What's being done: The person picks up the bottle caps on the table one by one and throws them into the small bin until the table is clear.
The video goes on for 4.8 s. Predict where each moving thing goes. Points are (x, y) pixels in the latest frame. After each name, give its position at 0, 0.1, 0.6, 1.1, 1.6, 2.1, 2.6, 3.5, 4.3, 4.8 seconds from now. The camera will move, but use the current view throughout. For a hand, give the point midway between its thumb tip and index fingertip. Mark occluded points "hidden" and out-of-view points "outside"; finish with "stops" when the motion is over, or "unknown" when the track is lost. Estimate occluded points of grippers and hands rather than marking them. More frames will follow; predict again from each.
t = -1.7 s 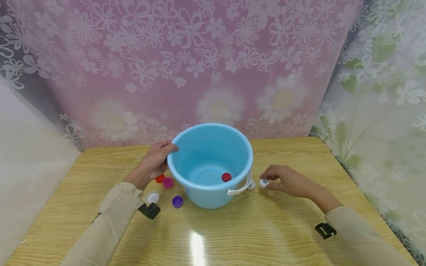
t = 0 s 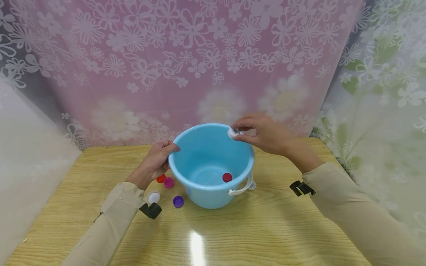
white bottle cap with printed mark: (233, 133) (228, 135) (219, 144) (220, 144) (218, 174) stops
right hand: (238, 135) (234, 138) (224, 146) (225, 147) (233, 142) (262, 127) (276, 144) (254, 185) (253, 187) (257, 179)

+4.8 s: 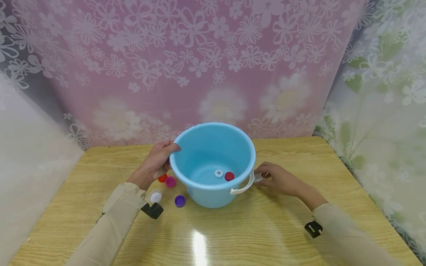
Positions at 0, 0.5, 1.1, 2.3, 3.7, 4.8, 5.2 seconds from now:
translucent white bottle cap: (258, 178) (269, 155) (275, 124) (230, 134) (223, 143) (221, 180) (221, 180)
right hand: (259, 179) (270, 156) (277, 125) (233, 135) (226, 144) (244, 126) (255, 126)

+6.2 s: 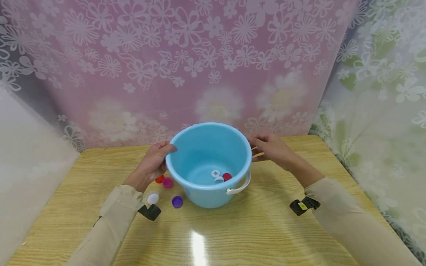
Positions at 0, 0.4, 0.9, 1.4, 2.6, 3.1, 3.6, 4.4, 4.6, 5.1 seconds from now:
left hand: (182, 149) (182, 149) (182, 149) (182, 148) (160, 149) (144, 164) (148, 172) (151, 176) stops

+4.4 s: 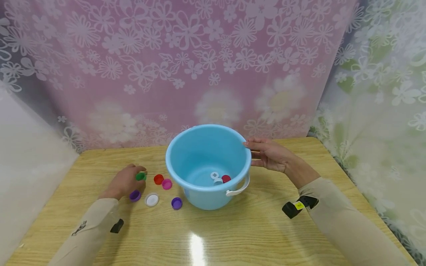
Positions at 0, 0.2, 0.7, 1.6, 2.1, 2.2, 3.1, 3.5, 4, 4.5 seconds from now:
green bottle cap: (140, 176) (140, 176) (139, 177) (133, 141) (168, 133) (179, 138) (198, 157) (201, 160) (209, 181) (209, 181)
left hand: (150, 177) (149, 178) (149, 178) (143, 140) (178, 134) (188, 141) (207, 161) (208, 162) (198, 155) (155, 137)

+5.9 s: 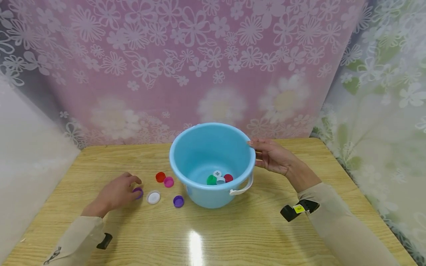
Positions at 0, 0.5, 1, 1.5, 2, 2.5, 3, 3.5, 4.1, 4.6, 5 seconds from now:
purple bottle cap: (138, 193) (140, 194) (139, 196) (136, 194) (131, 188) (128, 154) (146, 124) (193, 123) (214, 145) (212, 151) (198, 171)
left hand: (147, 189) (149, 191) (149, 196) (148, 194) (143, 188) (142, 155) (160, 126) (206, 128) (226, 148) (224, 153) (209, 141)

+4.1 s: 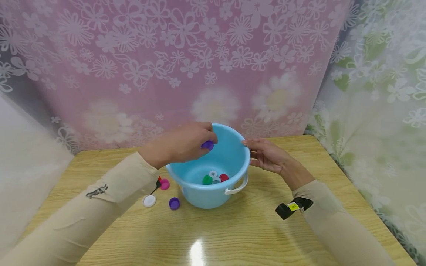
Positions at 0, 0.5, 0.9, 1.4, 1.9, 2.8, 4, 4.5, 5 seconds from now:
purple bottle cap: (208, 146) (206, 151) (193, 172) stops
clear-rimmed white bottle cap: (149, 200) (149, 200) (149, 200) (149, 200) (149, 200) (148, 197) (147, 197) (145, 197) (123, 163)
left hand: (219, 148) (217, 153) (201, 141) (155, 140) (153, 178) (156, 198) (155, 198) (154, 196) (136, 163)

